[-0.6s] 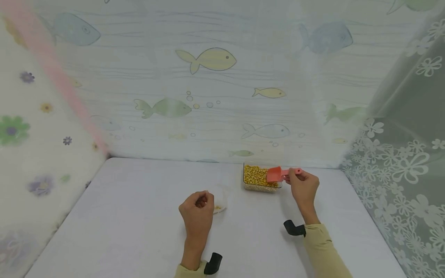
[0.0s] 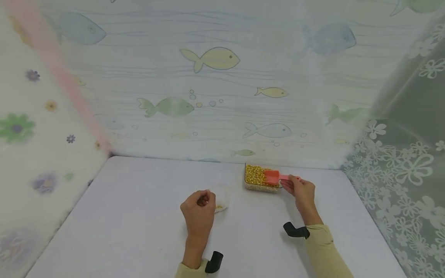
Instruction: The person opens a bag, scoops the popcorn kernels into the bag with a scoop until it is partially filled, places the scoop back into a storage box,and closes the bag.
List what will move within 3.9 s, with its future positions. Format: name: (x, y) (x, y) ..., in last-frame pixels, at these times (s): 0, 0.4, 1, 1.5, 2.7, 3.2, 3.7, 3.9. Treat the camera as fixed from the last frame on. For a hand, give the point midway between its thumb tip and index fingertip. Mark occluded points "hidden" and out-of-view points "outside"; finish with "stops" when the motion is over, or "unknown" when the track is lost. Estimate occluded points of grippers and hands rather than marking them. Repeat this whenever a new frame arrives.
pink plastic scoop: (275, 177) (273, 173) (272, 172) (271, 168) (268, 167) (263, 171) (254, 174) (249, 176)
small clear plastic bag: (220, 200) (215, 190) (215, 188) (214, 188) (215, 188) (215, 189) (215, 185) (215, 185)
left hand: (209, 194) (205, 183) (205, 182) stops
right hand: (286, 175) (284, 174) (286, 173) (286, 172) (283, 172) (279, 175) (270, 175) (266, 176)

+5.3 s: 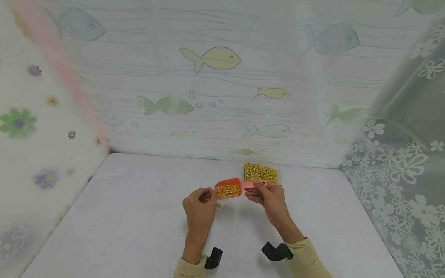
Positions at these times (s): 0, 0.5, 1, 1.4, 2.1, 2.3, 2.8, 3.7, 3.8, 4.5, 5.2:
pink plastic scoop: (234, 188) (230, 182) (229, 182) (230, 181) (241, 186) (250, 183) (274, 175) (272, 171) stops
small clear plastic bag: (220, 201) (219, 195) (218, 196) (218, 195) (218, 195) (219, 193) (218, 192) stops
right hand: (250, 183) (243, 177) (240, 178) (241, 177) (259, 182) (269, 181) (289, 173) (282, 169) (283, 169) (286, 174) (286, 176)

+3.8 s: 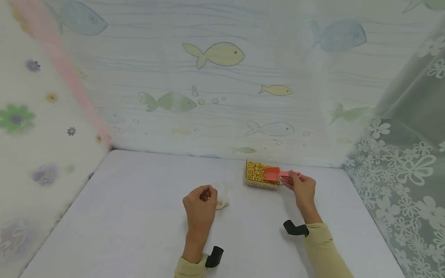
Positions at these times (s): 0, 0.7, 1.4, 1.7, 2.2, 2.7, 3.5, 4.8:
pink plastic scoop: (275, 174) (277, 175) (277, 172) (275, 172) (271, 177) (257, 186) (243, 191) (233, 189)
right hand: (287, 172) (291, 177) (291, 179) (289, 179) (286, 183) (274, 188) (262, 189) (249, 183)

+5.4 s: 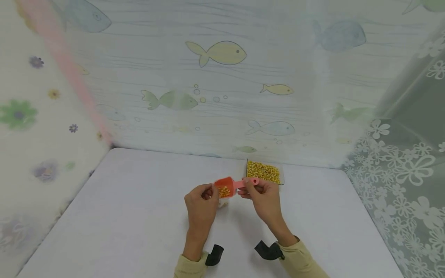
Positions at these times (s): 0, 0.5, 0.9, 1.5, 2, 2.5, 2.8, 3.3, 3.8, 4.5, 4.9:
pink plastic scoop: (229, 187) (229, 189) (230, 189) (238, 187) (257, 181) (274, 179) (280, 176) (281, 174) (275, 175) stops
right hand: (241, 181) (237, 184) (238, 185) (252, 183) (276, 179) (292, 179) (296, 176) (293, 171) (287, 172) (287, 174) (290, 177)

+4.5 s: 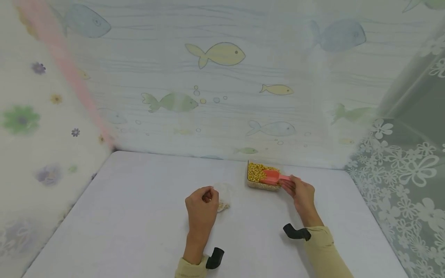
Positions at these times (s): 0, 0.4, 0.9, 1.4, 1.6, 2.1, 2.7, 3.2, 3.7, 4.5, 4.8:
pink plastic scoop: (275, 178) (277, 177) (278, 173) (277, 173) (276, 174) (271, 176) (257, 186) (246, 192) (240, 190) (234, 189) (234, 189)
right hand: (288, 176) (291, 178) (293, 178) (294, 180) (293, 180) (289, 181) (276, 187) (265, 191) (258, 189) (249, 183) (247, 183)

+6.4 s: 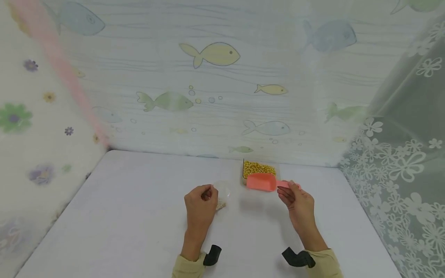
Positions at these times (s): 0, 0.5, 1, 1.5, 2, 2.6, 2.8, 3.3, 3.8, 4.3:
pink plastic scoop: (266, 182) (280, 173) (281, 172) (275, 175) (271, 176) (270, 175) (270, 174) (270, 169) (274, 170) (270, 174)
right hand: (285, 183) (298, 175) (292, 170) (285, 172) (284, 174) (284, 177) (284, 177) (285, 175) (290, 176) (288, 179)

